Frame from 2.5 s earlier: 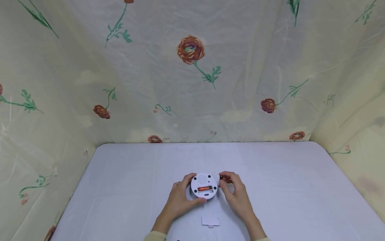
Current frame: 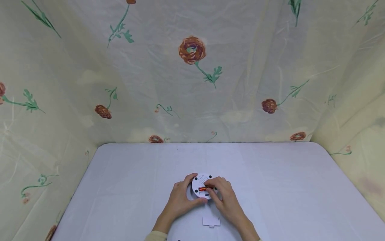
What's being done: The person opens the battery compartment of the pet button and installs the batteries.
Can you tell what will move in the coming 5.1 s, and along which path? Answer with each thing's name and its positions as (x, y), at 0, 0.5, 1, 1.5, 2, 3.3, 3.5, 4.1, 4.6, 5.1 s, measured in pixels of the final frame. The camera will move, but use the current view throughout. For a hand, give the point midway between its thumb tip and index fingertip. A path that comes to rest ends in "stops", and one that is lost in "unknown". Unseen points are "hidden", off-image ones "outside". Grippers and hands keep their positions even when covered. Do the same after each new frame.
right hand: (212, 182) (207, 185) (207, 180) (211, 176) (210, 177) (210, 177) (211, 176) (227, 184) (218, 210) (217, 215)

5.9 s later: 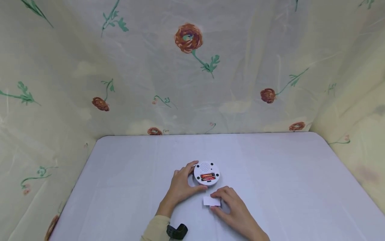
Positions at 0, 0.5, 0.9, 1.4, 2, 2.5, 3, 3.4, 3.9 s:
white battery cover: (211, 201) (212, 194) (213, 188) (212, 184) (210, 182) stops
right hand: (217, 196) (217, 190) (218, 186) (218, 182) (216, 179) stops

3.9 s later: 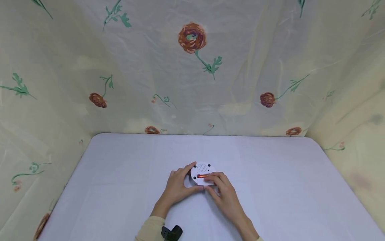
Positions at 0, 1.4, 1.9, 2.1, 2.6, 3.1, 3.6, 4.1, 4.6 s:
white battery cover: (206, 181) (205, 180) (205, 179) (205, 179) (204, 179) (204, 179) (204, 178) (200, 170) hidden
right hand: (211, 179) (211, 180) (212, 178) (212, 178) (217, 169) (217, 170) (218, 169) (216, 173) (214, 176)

